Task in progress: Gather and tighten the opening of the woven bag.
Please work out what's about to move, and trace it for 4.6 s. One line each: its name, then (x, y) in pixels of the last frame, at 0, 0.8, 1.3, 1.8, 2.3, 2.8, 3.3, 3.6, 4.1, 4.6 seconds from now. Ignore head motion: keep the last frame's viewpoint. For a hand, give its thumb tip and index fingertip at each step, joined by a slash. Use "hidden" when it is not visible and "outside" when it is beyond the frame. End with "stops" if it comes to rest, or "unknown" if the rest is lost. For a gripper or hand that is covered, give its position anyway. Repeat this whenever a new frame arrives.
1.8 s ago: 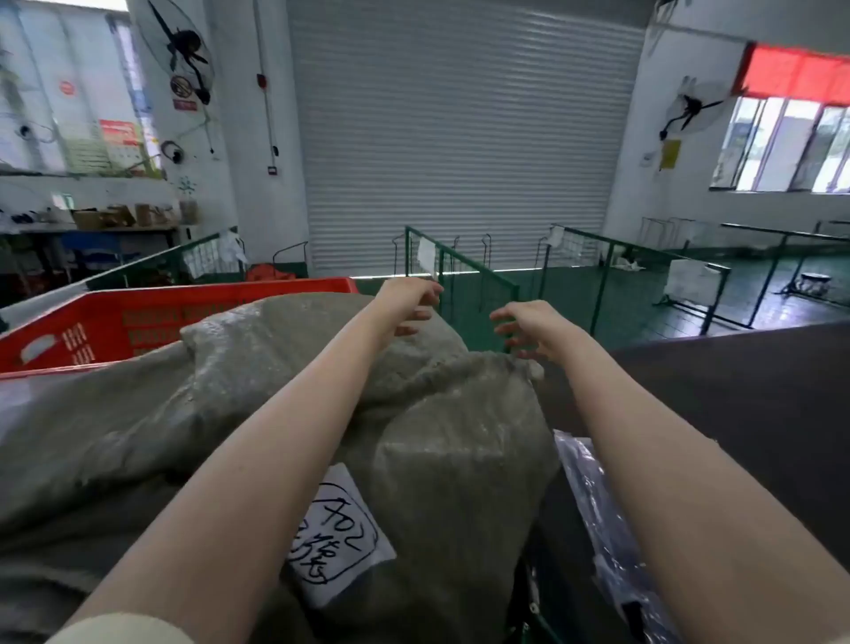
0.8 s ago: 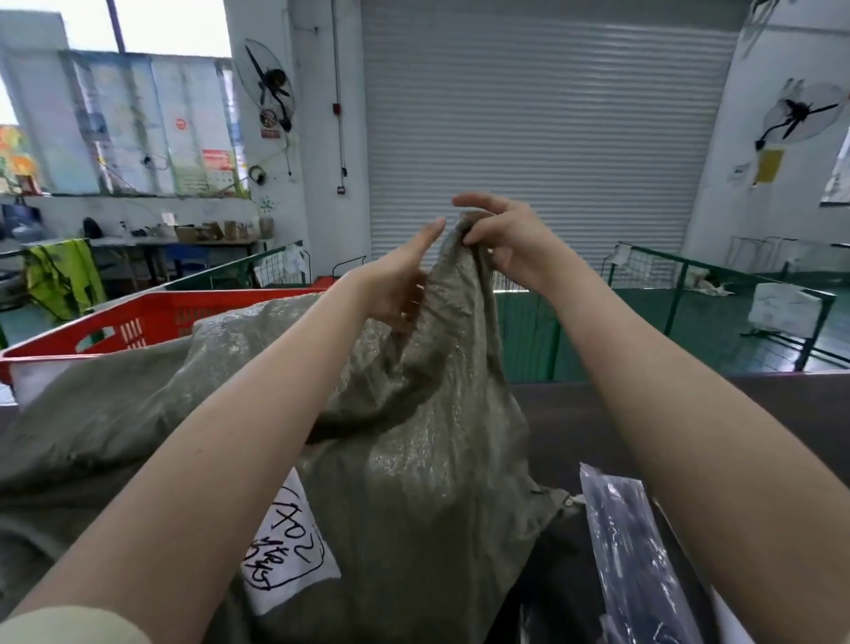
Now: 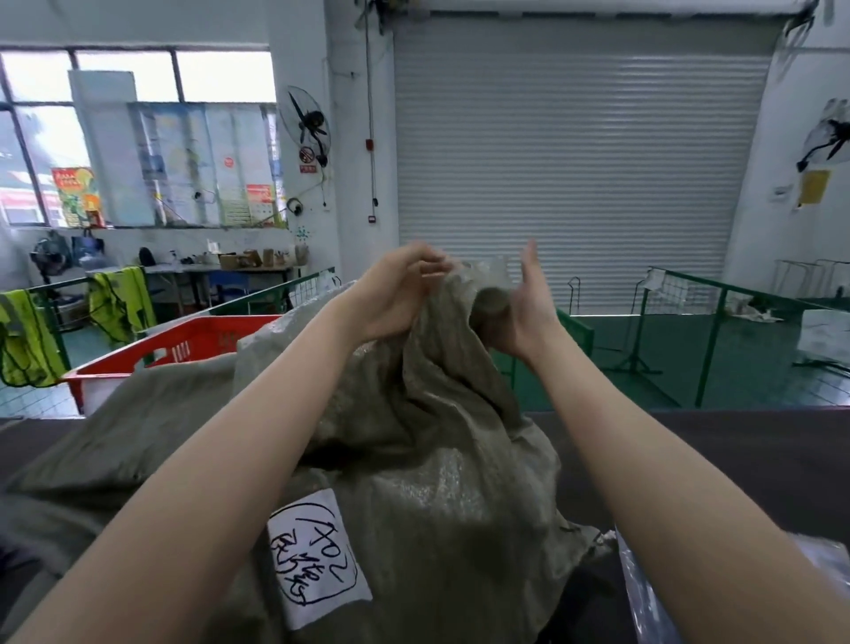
grey-green woven bag: (385, 458) (392, 408) (368, 412) (377, 408) (365, 409) (364, 424) (366, 438) (366, 437) (374, 419) (386, 407)
left hand: (449, 261)/(456, 273) (399, 205)/(388, 198) (391, 177)/(382, 181) (335, 193)/(339, 204) (437, 177)/(452, 188) (385, 261)/(370, 269) (364, 217)/(361, 224) (422, 210)/(434, 220) (386, 278)/(356, 293) (366, 160)/(376, 140)
right hand: (514, 236)/(440, 274) (404, 200)/(401, 216) (415, 245)/(409, 248) (450, 257)/(433, 260) (375, 247)/(363, 245) (406, 248)/(379, 249) (376, 263)/(364, 275) (382, 267)/(368, 258) (407, 275)/(390, 265) (402, 287)/(379, 290)

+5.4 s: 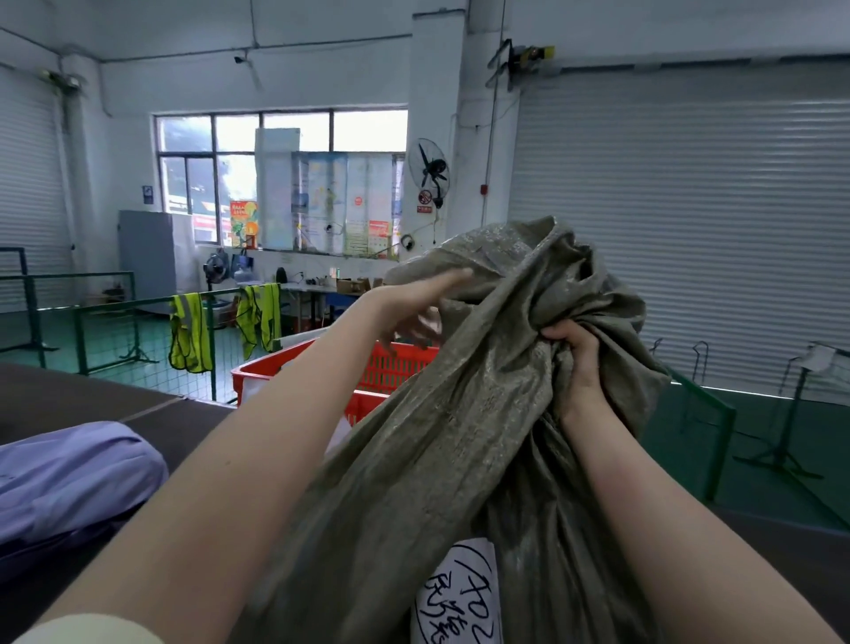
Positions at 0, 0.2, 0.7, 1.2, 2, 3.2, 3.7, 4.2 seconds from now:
grey-green woven bag: (471, 445) (468, 434) (501, 415) (493, 441) (495, 475) (481, 492) (428, 505) (462, 511)
left hand: (473, 270)/(449, 319) (487, 277)/(479, 308) (548, 249)/(569, 231) (525, 368)/(519, 337) (453, 365)/(456, 385) (512, 349)/(530, 358) (441, 445)/(436, 396) (431, 386)/(422, 366)
right hand: (538, 330)/(522, 320) (527, 329)/(504, 316) (515, 316)/(502, 311) (507, 288)/(486, 285) (498, 374)/(494, 392) (452, 391)/(447, 372) (424, 362)/(434, 363) (423, 376)/(418, 384)

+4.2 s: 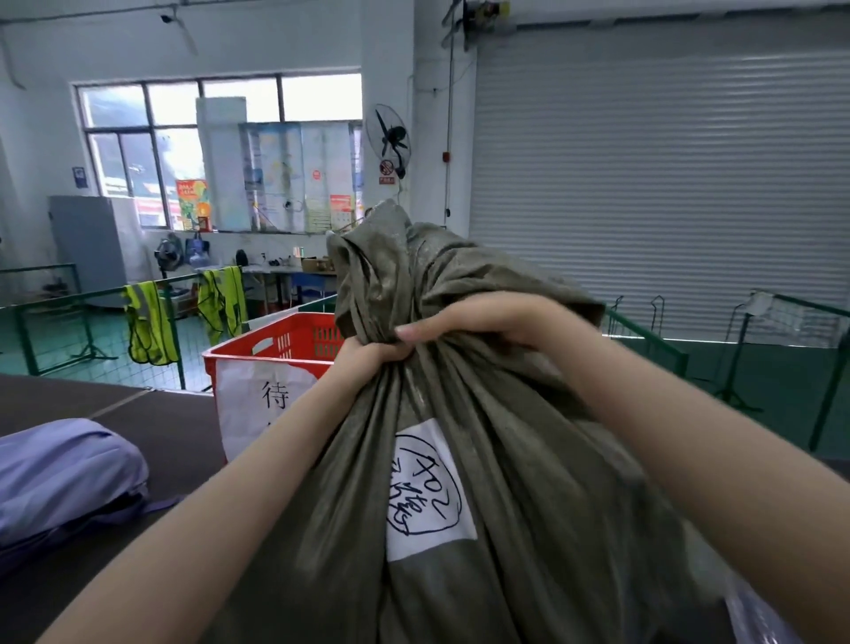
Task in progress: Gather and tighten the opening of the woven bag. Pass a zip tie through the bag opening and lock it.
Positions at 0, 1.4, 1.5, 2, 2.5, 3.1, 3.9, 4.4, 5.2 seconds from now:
grey-green woven bag: (445, 458) (264, 517) (269, 531) (259, 556) (294, 540) (314, 553) (385, 565) (481, 633) (481, 633)
left hand: (408, 348)/(397, 330) (433, 567)/(425, 551) (444, 611)/(430, 595) (411, 577)/(410, 573) (417, 605)/(417, 605) (504, 630)/(486, 504) outside/(544, 594) outside outside
right hand: (399, 335)/(395, 345) (395, 615)/(388, 620) (382, 634)/(380, 630) (485, 611)/(439, 613) (522, 562)/(547, 572) (551, 612)/outside (603, 636)/outside outside outside

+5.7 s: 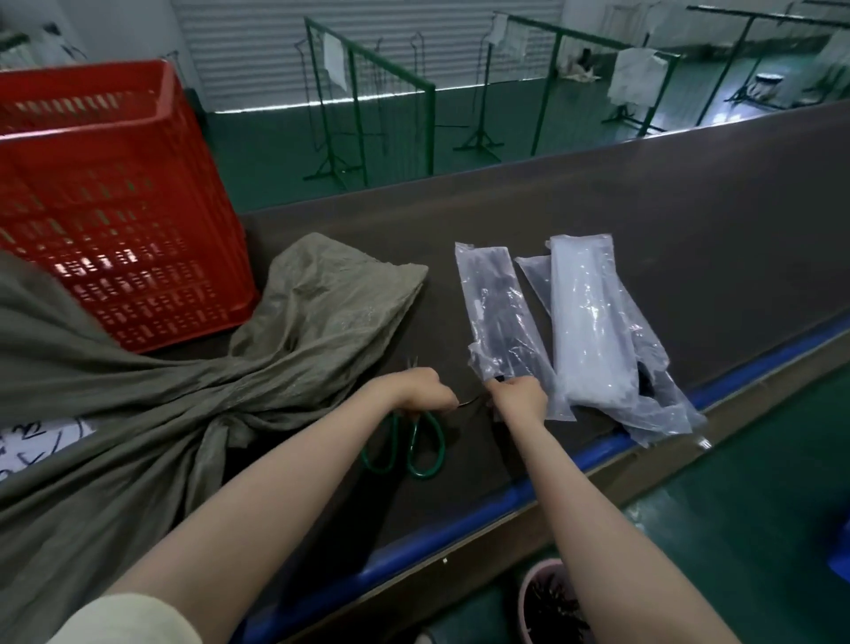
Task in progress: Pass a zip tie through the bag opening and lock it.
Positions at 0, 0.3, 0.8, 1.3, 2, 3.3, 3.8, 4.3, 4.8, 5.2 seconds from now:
grey-green woven bag: (133, 418) (133, 418) outside outside outside outside outside outside outside outside
black zip tie: (470, 400) (431, 390) (334, 423) (340, 431) (276, 448) (147, 325) (145, 318) (233, 334) (240, 348) (223, 352)
left hand: (445, 409)/(436, 417) (381, 411)/(375, 407) (267, 458)/(255, 343) (220, 358)/(199, 355) (195, 345)/(194, 350) (225, 370)/(183, 353) (218, 366)/(155, 344) (236, 373)/(209, 341) (214, 367)/(193, 398) (223, 322)/(218, 360)
right hand: (489, 380)/(487, 400) (450, 375)/(437, 379) (327, 423)/(319, 430) (324, 473)/(312, 486) (287, 474)/(281, 499) (266, 432)/(255, 423) (258, 403)/(222, 402) (205, 348)/(206, 355) (226, 355)/(215, 368) (230, 375)/(225, 351)

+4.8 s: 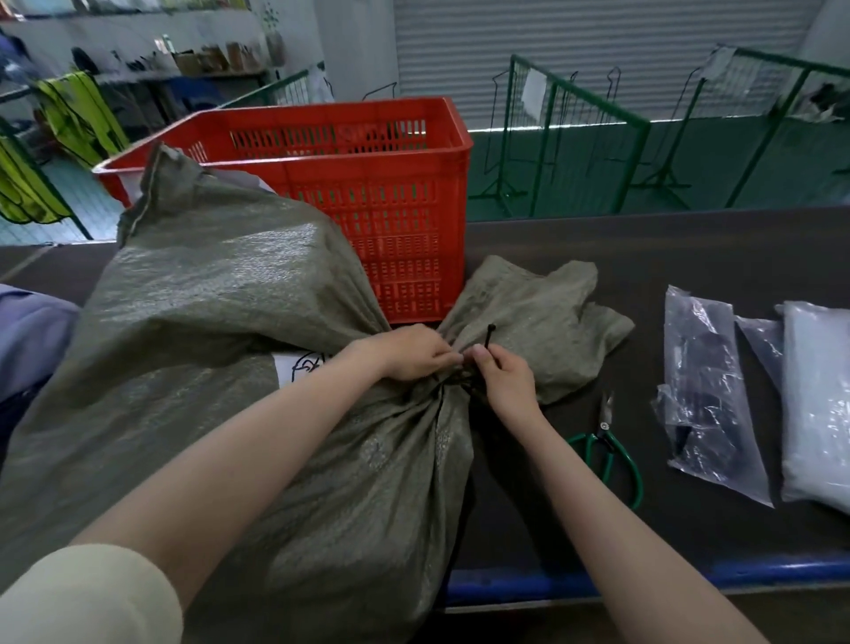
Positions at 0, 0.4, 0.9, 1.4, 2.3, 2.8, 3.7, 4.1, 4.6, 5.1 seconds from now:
black zip tie: (486, 341) (480, 342) (483, 372) (480, 382) (484, 387) (472, 395) (462, 406) (467, 407) (454, 404) (473, 424)
left hand: (466, 352)/(437, 372) (487, 317)/(484, 348) (487, 362)/(473, 376) (488, 371)/(471, 386) (478, 392)/(488, 383) (464, 391)/(476, 387) (453, 401)/(462, 395) (446, 394)/(456, 392) stops
right hand: (476, 344)/(460, 353) (479, 362)/(476, 341) (476, 380)/(483, 375) (467, 391)/(475, 385) (489, 377)/(484, 395) (479, 383)/(482, 406) (457, 397)/(462, 414) (481, 412)/(492, 436) (443, 398)/(458, 413) (461, 411)/(472, 429)

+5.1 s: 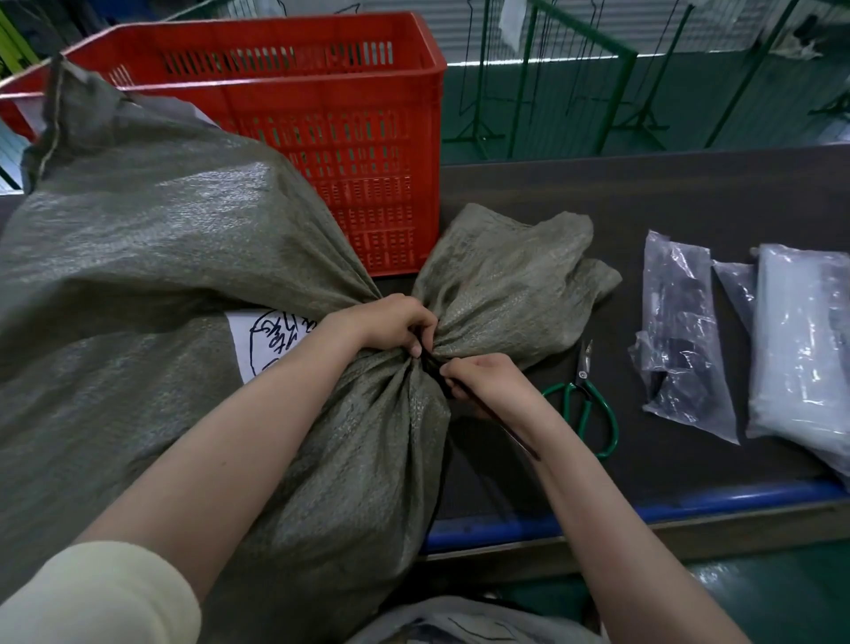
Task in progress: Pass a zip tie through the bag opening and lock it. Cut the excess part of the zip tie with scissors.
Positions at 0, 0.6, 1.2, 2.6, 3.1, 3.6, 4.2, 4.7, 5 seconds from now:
grey-green woven bag: (219, 332) (221, 328) (222, 329) (241, 331) (222, 332) stops
black zip tie: (452, 380) (450, 383) (448, 380) (426, 339) (392, 272) (395, 269) (406, 268) (411, 266) (412, 265)
green-handled scissors: (582, 393) (582, 393) (582, 393) (581, 382) (500, 355) (495, 334) (476, 316) (471, 304) (471, 305)
left hand: (419, 352)/(428, 350) (414, 354)/(426, 354) (414, 350)/(422, 348) (427, 343)/(423, 340) (408, 303)/(413, 314) (409, 295)/(412, 298) (414, 299)/(415, 296) (417, 298)/(420, 298) (418, 300)/(423, 301)
right hand: (439, 368)/(451, 386) (439, 373)/(452, 395) (446, 371)/(456, 395) (550, 391)/(573, 389) (487, 392)/(507, 347) (488, 371)/(511, 332) (475, 347)/(478, 303) (481, 312)/(475, 280) (476, 320)/(488, 288)

